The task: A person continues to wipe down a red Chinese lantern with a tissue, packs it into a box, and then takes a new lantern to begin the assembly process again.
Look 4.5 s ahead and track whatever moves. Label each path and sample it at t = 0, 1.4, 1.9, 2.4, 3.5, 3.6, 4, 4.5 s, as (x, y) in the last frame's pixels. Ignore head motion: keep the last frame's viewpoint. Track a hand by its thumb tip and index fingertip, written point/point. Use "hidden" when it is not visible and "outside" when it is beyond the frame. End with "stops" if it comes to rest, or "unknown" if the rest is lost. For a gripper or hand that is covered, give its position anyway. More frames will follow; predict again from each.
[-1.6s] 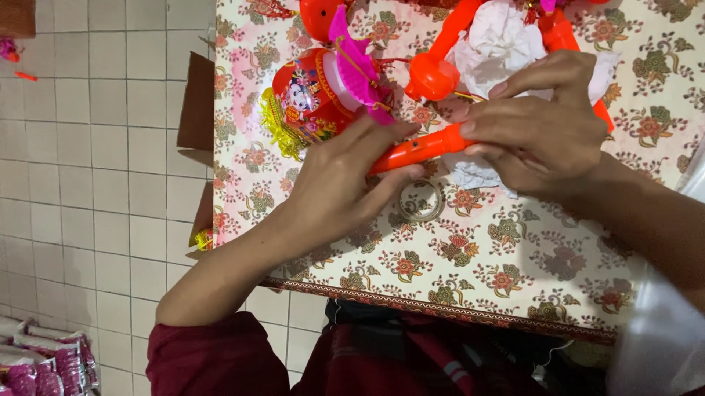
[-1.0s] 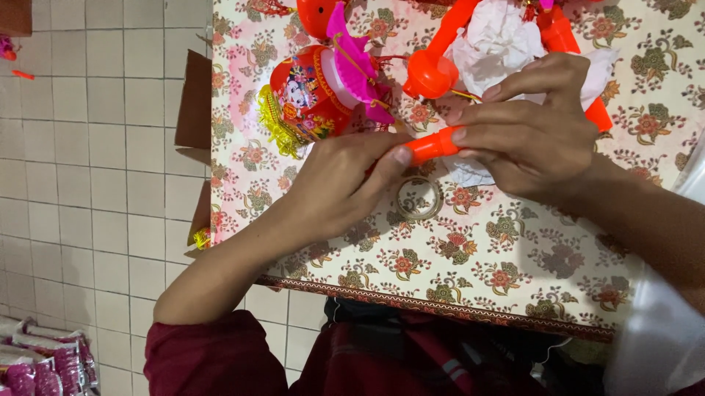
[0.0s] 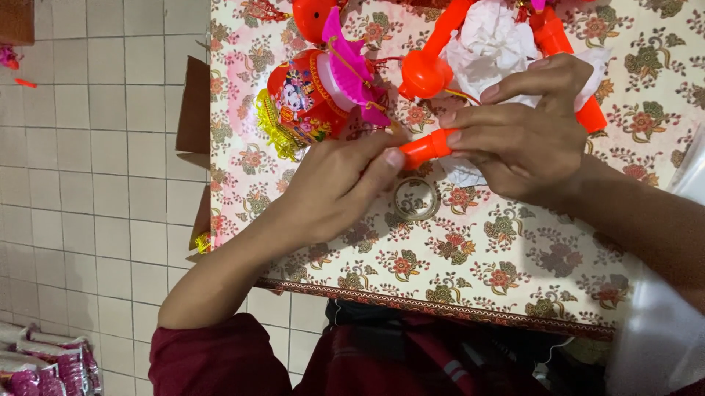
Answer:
left hand: (396, 153)/(414, 147) (414, 153)/(434, 147) (412, 161)/(428, 165) (420, 174)/(422, 176) (419, 168)/(420, 171) (426, 170)/(414, 173) (424, 171)/(405, 171) (410, 169)/(409, 157)
right hand: (453, 145)/(458, 141) (450, 134)/(456, 131) (447, 150)/(454, 144) (442, 167)/(468, 149) (459, 156)/(448, 138) (456, 160)/(445, 148) (446, 173)/(431, 135) (435, 163)/(442, 140)

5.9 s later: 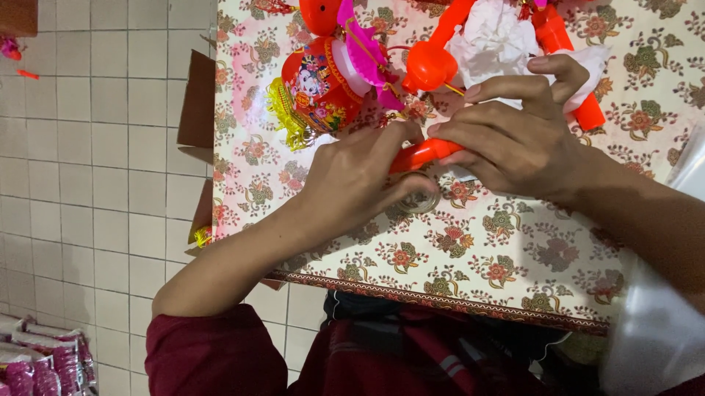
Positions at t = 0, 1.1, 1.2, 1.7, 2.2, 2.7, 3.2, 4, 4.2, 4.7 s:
orange tubular lantern handle: (410, 158) (416, 158) (414, 156) (401, 155) (391, 127) (391, 148) (389, 149) (334, 114) (331, 133) (343, 124)
blue and white AA battery: hidden hidden hidden (419, 137) (403, 121) (447, 144) (417, 191) (412, 185) stops
blue and white AA battery: hidden hidden hidden hidden hidden hidden hidden (453, 150) (439, 192) (425, 186)
left hand: (438, 192)/(410, 141) (410, 147)/(423, 143) (421, 158)/(422, 142) (406, 142)/(407, 161) (387, 128)/(411, 109) (410, 147)/(425, 136) (418, 176)/(404, 136) (330, 141)/(328, 70) (315, 149)/(350, 99) (340, 139)/(364, 103)
right hand: (437, 157)/(438, 132) (434, 161)/(431, 133) (430, 161)/(429, 140) (452, 151)/(443, 125) (446, 128)/(441, 117) (463, 148)/(452, 135) (427, 195)/(439, 168) (478, 140)/(461, 125) (458, 180)/(442, 176) (464, 156)/(440, 160)

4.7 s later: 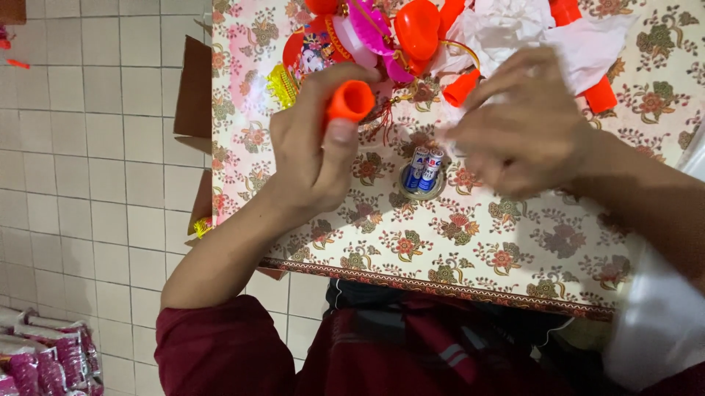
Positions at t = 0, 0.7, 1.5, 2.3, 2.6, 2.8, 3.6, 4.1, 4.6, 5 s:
orange tubular lantern handle: (347, 105) (412, 122) (419, 129) (414, 127) (415, 128) (408, 130) (406, 125) (407, 128) (406, 125) (408, 105)
left hand: (345, 119)/(368, 82) (419, 136)/(420, 92) (419, 143)/(425, 104) (416, 135)/(406, 115) (413, 136)/(396, 136) (431, 142)/(396, 116) (422, 142)/(400, 116) (421, 145)/(404, 121) (346, 89)/(355, 71) (365, 92)/outside
right hand: (471, 140)/(446, 144) (458, 106)/(454, 85) (438, 138)/(446, 116) (462, 124)/(458, 105) (457, 123)/(453, 109) (469, 126)/(458, 111) (464, 129)/(459, 112) (456, 125)/(455, 116) (478, 91)/(474, 86) (462, 74)/(467, 73)

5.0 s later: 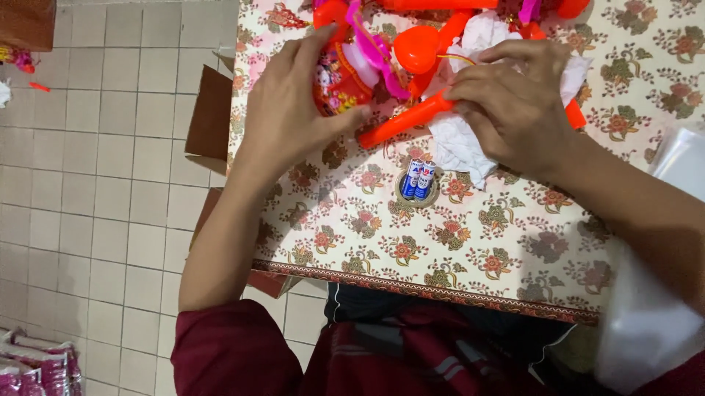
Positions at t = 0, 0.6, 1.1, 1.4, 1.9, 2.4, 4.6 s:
red lantern with pink roof and gold tassel: (344, 79) (346, 75) (381, 95) (397, 116) (403, 104) (407, 99) (449, 111)
orange tubular lantern handle: (405, 120) (436, 23) (436, 23) (436, 23) hidden hidden hidden
crumpled white tissue: (474, 116) (458, 96) (491, 91) (444, 124) (445, 116) (455, 131) (508, 134)
left hand: (368, 109)/(331, 28) (301, 49)/(351, 67) (372, 103)/(363, 61) (416, 142)/(396, 80) (378, 96)/(396, 70) (361, 88)/(382, 60) (409, 139)/(422, 77)
right hand: (451, 96)/(455, 95) (454, 122)/(471, 49) (485, 81)/(511, 60) (442, 164)/(431, 154) (438, 153)/(444, 137) (451, 144)/(451, 135) (529, 136)/(475, 123)

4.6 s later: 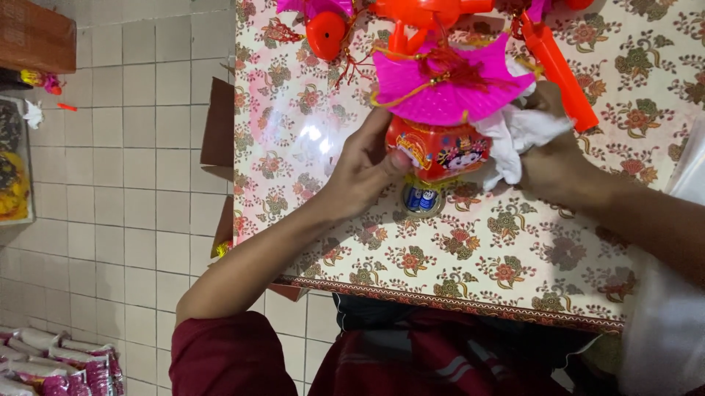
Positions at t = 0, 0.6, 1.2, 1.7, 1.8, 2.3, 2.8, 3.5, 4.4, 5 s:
red lantern with pink roof and gold tassel: (444, 123) (426, 97) (418, 128) (433, 127) (426, 128) (407, 114) (403, 117) (387, 125) (376, 135) (394, 180)
crumpled white tissue: (515, 134) (474, 153) (494, 151) (515, 55) (535, 49) (516, 57) (521, 80) (496, 116) (515, 102) (484, 134)
left hand: (402, 156)/(416, 87) (371, 122)/(378, 65) (379, 156)/(404, 97) (409, 181)/(408, 96) (405, 180)/(395, 90) (397, 167)/(377, 77) (402, 168)/(377, 82) (408, 171)/(384, 93) (384, 178)/(372, 88) (386, 207)/(414, 124)
right hand: (539, 136)/(479, 125) (454, 148)/(460, 60) (484, 147)/(479, 95) (493, 79)/(501, 67) (537, 47)/(552, 14) (490, 124)/(482, 112) (509, 105)/(505, 98) (479, 126)/(475, 110) (487, 97)/(499, 90) (455, 150)/(463, 136)

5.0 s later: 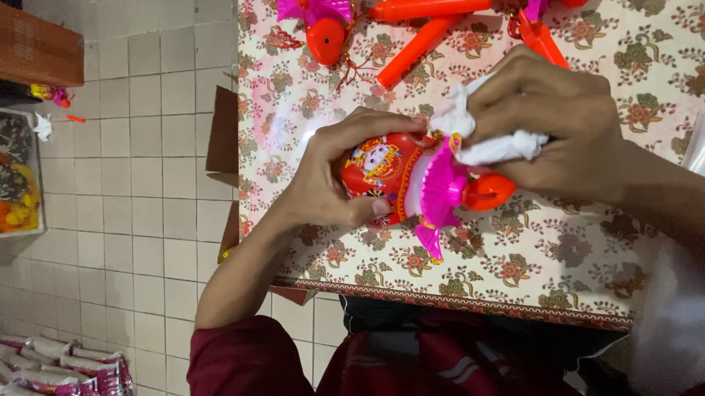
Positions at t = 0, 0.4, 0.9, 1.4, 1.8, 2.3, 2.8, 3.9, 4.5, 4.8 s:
red lantern with pink roof and gold tassel: (397, 179) (403, 179) (398, 165) (407, 171) (405, 167) (399, 155) (339, 87) (343, 77) (355, 81) (391, 112)
crumpled white tissue: (485, 132) (490, 125) (486, 117) (482, 138) (473, 137) (480, 121) (487, 80) (478, 100) (498, 103) (446, 119)
orange tubular lantern handle: (545, 47) (545, 47) (545, 47) (545, 47) (545, 47) (545, 47) hidden (501, 61) (500, 51) (500, 45)
left hand: (389, 206)/(415, 124) (385, 200)/(416, 121) (373, 188)/(397, 108) (384, 195)/(411, 114) (378, 187)/(406, 111) (367, 173)/(394, 101) (293, 86)/(323, 44) (306, 88)/(314, 41) (316, 93)/(327, 47) (367, 129)/(371, 95)
right hand: (456, 149)/(464, 135) (456, 143)/(461, 111) (468, 130)/(470, 105) (460, 147)/(455, 116) (461, 170)/(449, 141) (445, 154)/(440, 141) (474, 75)/(475, 32) (471, 70)/(472, 59) (511, 63)/(505, 52) (453, 130)/(450, 102)

